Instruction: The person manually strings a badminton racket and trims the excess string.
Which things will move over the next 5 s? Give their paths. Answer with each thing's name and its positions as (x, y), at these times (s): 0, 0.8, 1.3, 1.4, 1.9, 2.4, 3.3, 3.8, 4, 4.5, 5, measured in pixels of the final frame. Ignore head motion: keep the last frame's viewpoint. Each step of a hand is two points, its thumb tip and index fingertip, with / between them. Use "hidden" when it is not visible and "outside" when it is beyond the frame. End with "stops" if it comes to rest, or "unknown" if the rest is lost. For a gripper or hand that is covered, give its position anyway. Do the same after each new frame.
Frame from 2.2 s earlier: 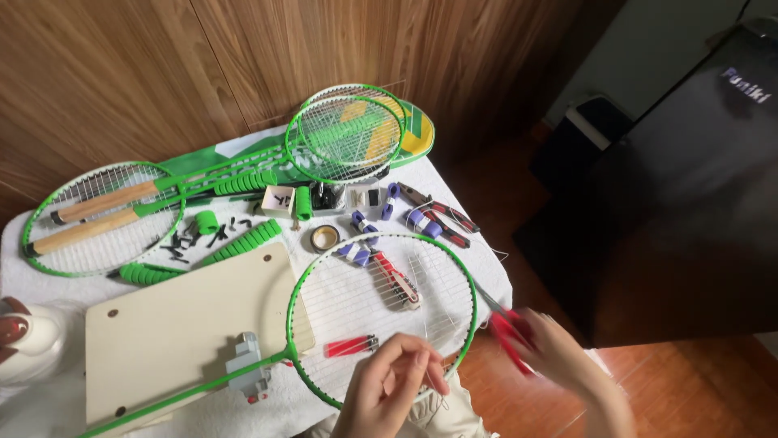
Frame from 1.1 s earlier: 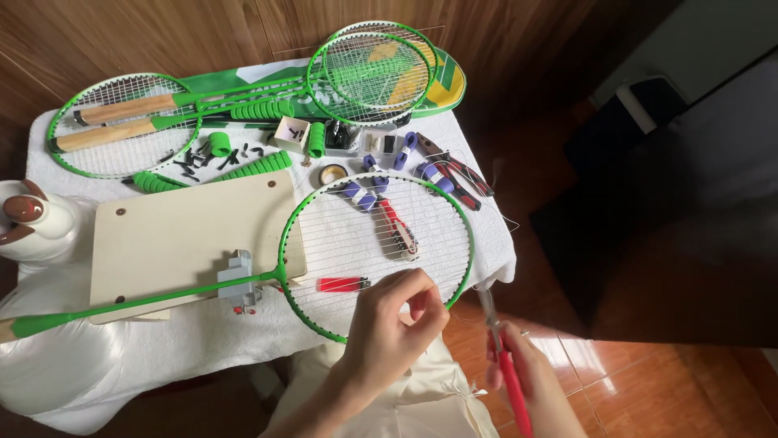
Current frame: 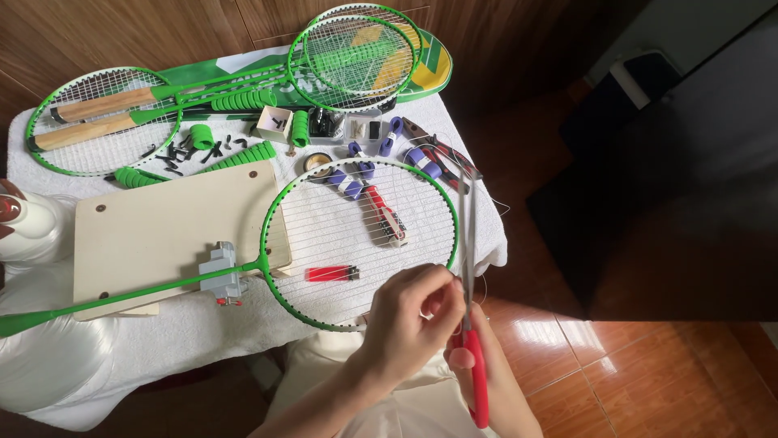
red-handled scissors: (468, 310) (469, 310) (531, 292) (528, 296) (453, 219) (455, 228) (455, 228) (455, 228) (460, 228) (486, 256) (502, 322)
white racket string: (459, 280) (457, 283) (416, 337) (408, 358) (407, 330) (400, 283) (406, 280) (405, 280) (405, 285) (458, 308) (494, 251)
left hand: (461, 286)/(448, 300) (459, 297)/(447, 306) (420, 360)/(420, 361) (400, 387)/(408, 377) (413, 368)/(416, 357) (411, 298)/(411, 283) (420, 291)/(423, 278) (422, 292)/(423, 280) (421, 294)/(421, 288) (487, 343)/(482, 339) (488, 260)/(485, 256)
right hand: (455, 350)/(448, 306) (452, 348)/(453, 315) (526, 334)/(541, 314) (530, 330)/(545, 308) (462, 246)/(471, 224) (451, 294)/(447, 287) (453, 295)/(445, 289) (463, 290)/(457, 286) (473, 257)/(483, 238) (486, 268)/(501, 258) (505, 372)/(482, 320)

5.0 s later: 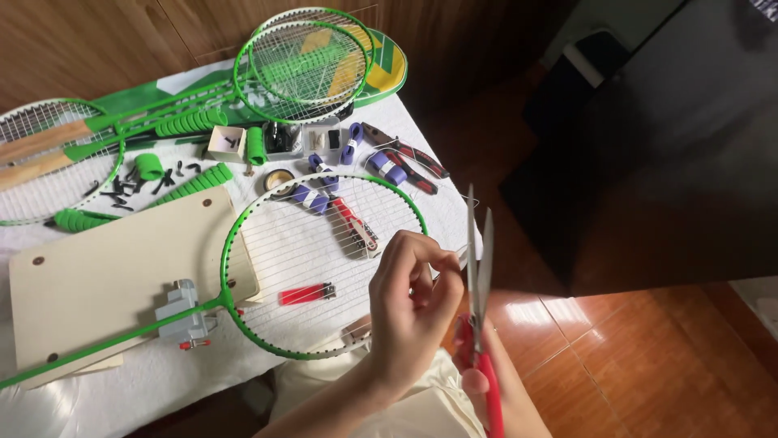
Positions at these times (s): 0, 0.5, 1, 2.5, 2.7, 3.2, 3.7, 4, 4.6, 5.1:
red-handled scissors: (478, 322) (472, 292) (471, 298) (430, 220) (420, 221) stops
white racket string: (457, 258) (463, 259) (470, 254) (376, 283) (374, 280) (372, 279) (373, 281) (377, 283) (381, 281) (380, 277)
left hand: (452, 268)/(448, 265) (459, 269)/(458, 269) (465, 265)/(466, 268) (387, 294)/(385, 281) (392, 290)/(392, 278) (394, 286)/(390, 274) (398, 292)/(395, 280) (397, 293)/(399, 280) (406, 290)/(405, 285) (399, 293)/(404, 277)
right hand: (483, 377)/(460, 320) (452, 350)/(456, 290) (447, 339)/(440, 286) (439, 242)/(447, 216) (433, 241)/(438, 212) (442, 258)/(446, 237) (445, 272)/(439, 262) (429, 291)/(432, 281) (423, 281)/(424, 269) (425, 278)/(424, 268)

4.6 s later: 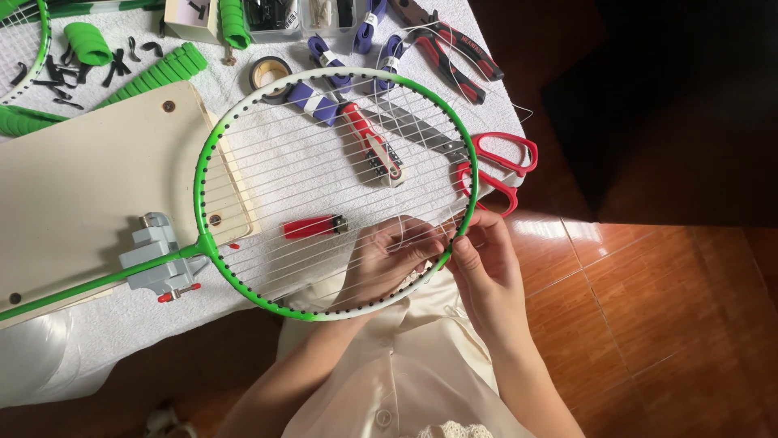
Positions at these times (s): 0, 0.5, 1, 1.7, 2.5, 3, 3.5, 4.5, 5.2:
left hand: (436, 247)/(435, 240) (429, 254)/(437, 234) (437, 248)/(437, 240) (430, 253)/(434, 238) (433, 252)/(442, 242) (435, 250)/(436, 238) (445, 254)/(443, 247) (419, 293)/(424, 312) (416, 291)/(428, 304)
right hand: (461, 242)/(462, 224) (465, 239)/(463, 224) (467, 241)/(466, 224) (467, 242)/(462, 227) (465, 242)/(460, 226) (467, 241)/(464, 225) (466, 242)/(462, 226) (447, 242)/(444, 252) (443, 243)/(442, 250)

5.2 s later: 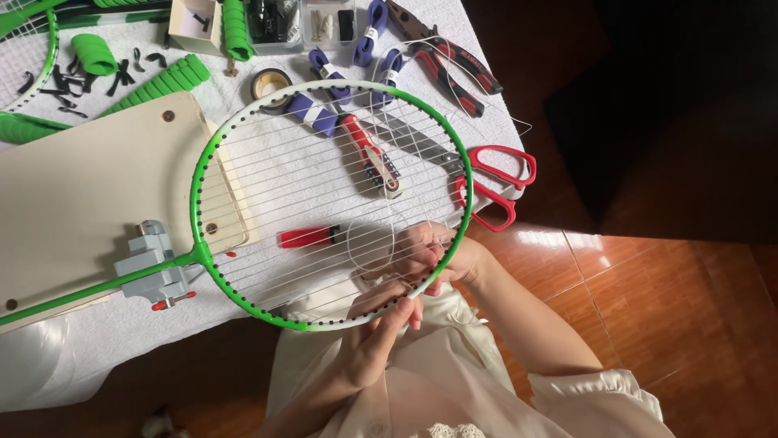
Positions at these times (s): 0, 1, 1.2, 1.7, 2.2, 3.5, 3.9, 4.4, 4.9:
left hand: (406, 301)/(418, 314) (429, 257)/(431, 252) (429, 254)/(429, 247) stops
right hand: (434, 254)/(434, 260) (462, 244)/(447, 240) (461, 238)/(449, 235) (460, 232)/(450, 230) stops

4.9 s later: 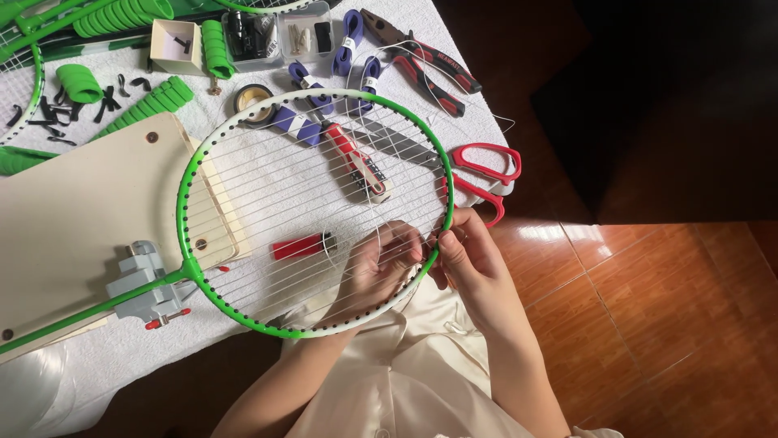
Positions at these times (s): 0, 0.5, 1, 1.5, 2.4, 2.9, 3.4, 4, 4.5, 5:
left hand: (418, 256)/(418, 248) (416, 255)/(415, 253) (417, 253)/(417, 256) (417, 257)/(418, 254) (419, 257)/(417, 254) (412, 255)/(421, 250) (416, 255)/(414, 250) (403, 303)/(393, 277) (406, 324)/(418, 328) (404, 323)/(419, 341)
right hand: (446, 236)/(438, 235) (443, 235)/(436, 237) (445, 235)/(438, 237) (446, 236)/(438, 236) (449, 235)/(438, 236) (447, 235)/(436, 232) (445, 237)/(437, 238) (425, 252)/(416, 254) (430, 272)/(427, 277) (431, 272)/(430, 278)

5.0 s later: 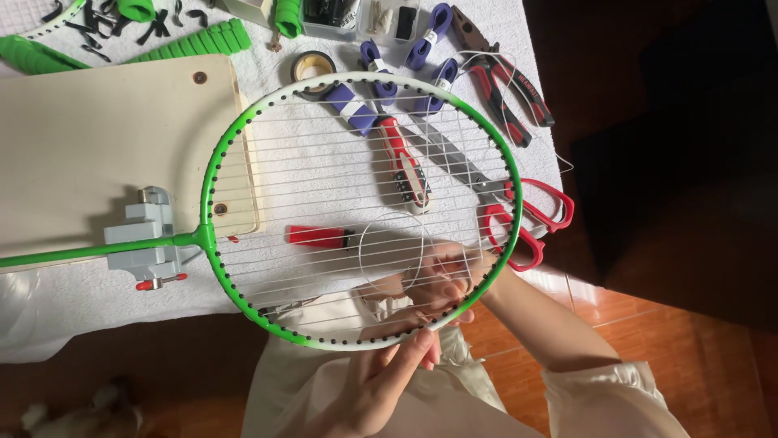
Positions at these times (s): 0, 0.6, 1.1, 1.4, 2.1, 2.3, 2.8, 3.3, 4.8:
left hand: (421, 333)/(431, 356) (423, 331)/(434, 355) (421, 333)/(435, 351) (422, 330)/(435, 351) (422, 335)/(438, 343) (419, 333)/(438, 339) (417, 330)/(433, 353) (418, 329)/(434, 350) (456, 282)/(459, 275)
right hand: (465, 286)/(460, 292) (469, 286)/(465, 292) (471, 288)/(462, 293) (468, 283)/(460, 288) (460, 286)/(454, 283) (461, 289)/(453, 284) (458, 281)/(450, 280) (457, 283)/(453, 287) (506, 291)/(491, 279)

